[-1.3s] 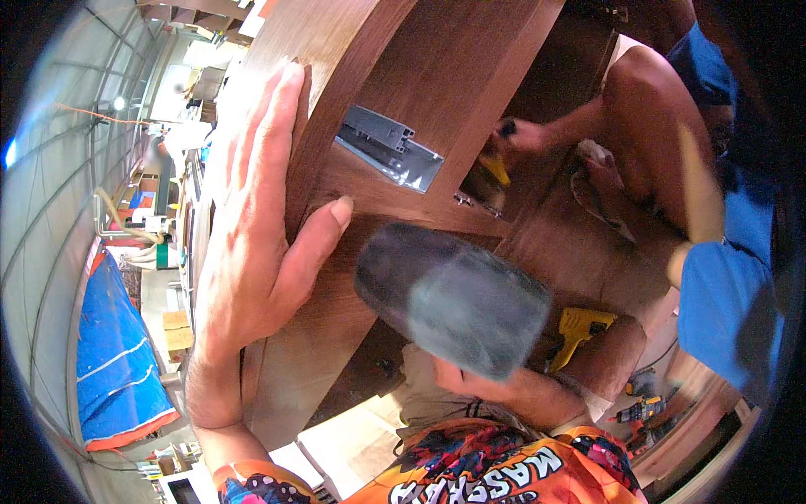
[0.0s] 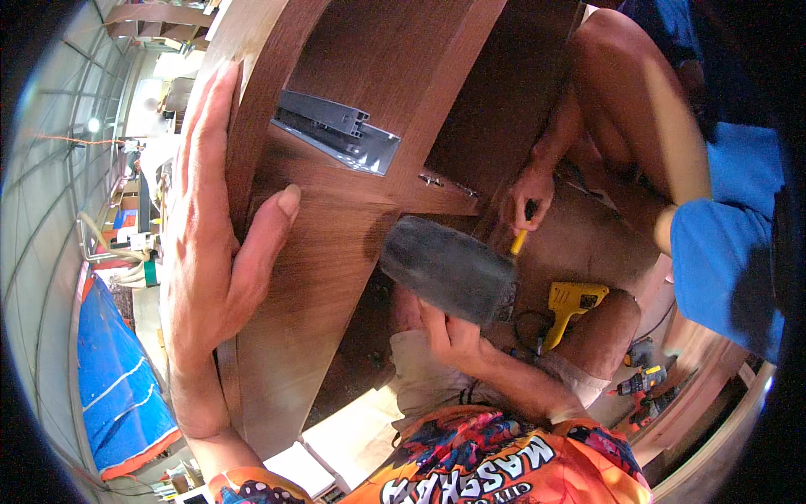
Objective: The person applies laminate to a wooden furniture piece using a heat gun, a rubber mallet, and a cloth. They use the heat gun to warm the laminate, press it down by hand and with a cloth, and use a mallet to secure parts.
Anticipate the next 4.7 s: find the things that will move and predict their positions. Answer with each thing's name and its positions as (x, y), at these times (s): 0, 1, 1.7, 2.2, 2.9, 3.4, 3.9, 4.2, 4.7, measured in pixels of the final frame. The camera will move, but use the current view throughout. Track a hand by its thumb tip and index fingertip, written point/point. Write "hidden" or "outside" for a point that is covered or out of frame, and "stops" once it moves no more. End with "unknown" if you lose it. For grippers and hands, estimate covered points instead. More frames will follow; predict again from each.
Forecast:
black rubber mallet with wooden handle: (447, 271) (398, 256) (406, 228) (380, 266) (373, 312) (353, 337) (390, 335) (380, 355) (385, 330)
left hand: (258, 190)/(235, 68) (226, 142)/(224, 61) (209, 87)/(217, 53) (148, 180)/(152, 158) (191, 198)/(186, 194) (183, 207)/(178, 192) (189, 228)/(185, 207) (189, 228)/(187, 207) (182, 185)/(184, 170)
right hand: (426, 302)/(417, 281) (386, 309)/(369, 274) (380, 279)/(368, 257) (365, 299)/(351, 283) (359, 342)/(345, 324) (350, 360)/(336, 346) (375, 349)/(360, 329) (377, 363)/(367, 337) (380, 348)/(376, 330)

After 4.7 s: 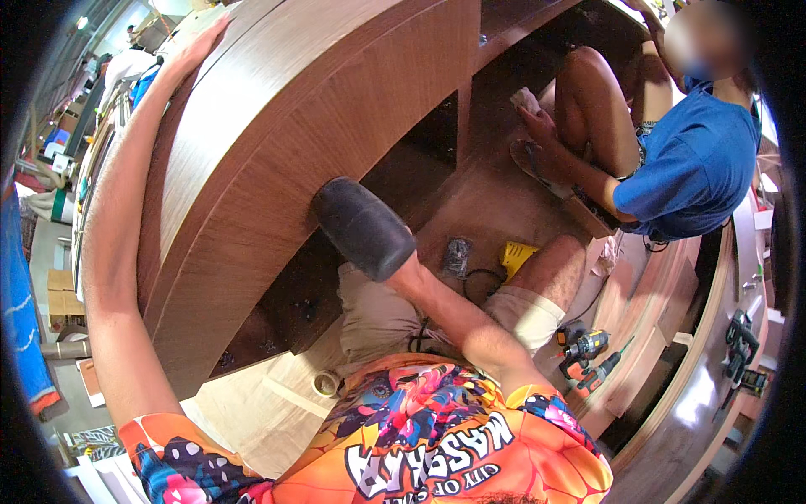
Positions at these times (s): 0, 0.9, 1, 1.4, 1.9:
black rubber mallet with wooden handle: (364, 229) (437, 133) (455, 126) (471, 104) (447, 183)
right hand: (351, 253)/(354, 228) (421, 156)/(416, 147) (428, 145)/(425, 137) (445, 125)/(444, 129) (431, 214)/(443, 209)

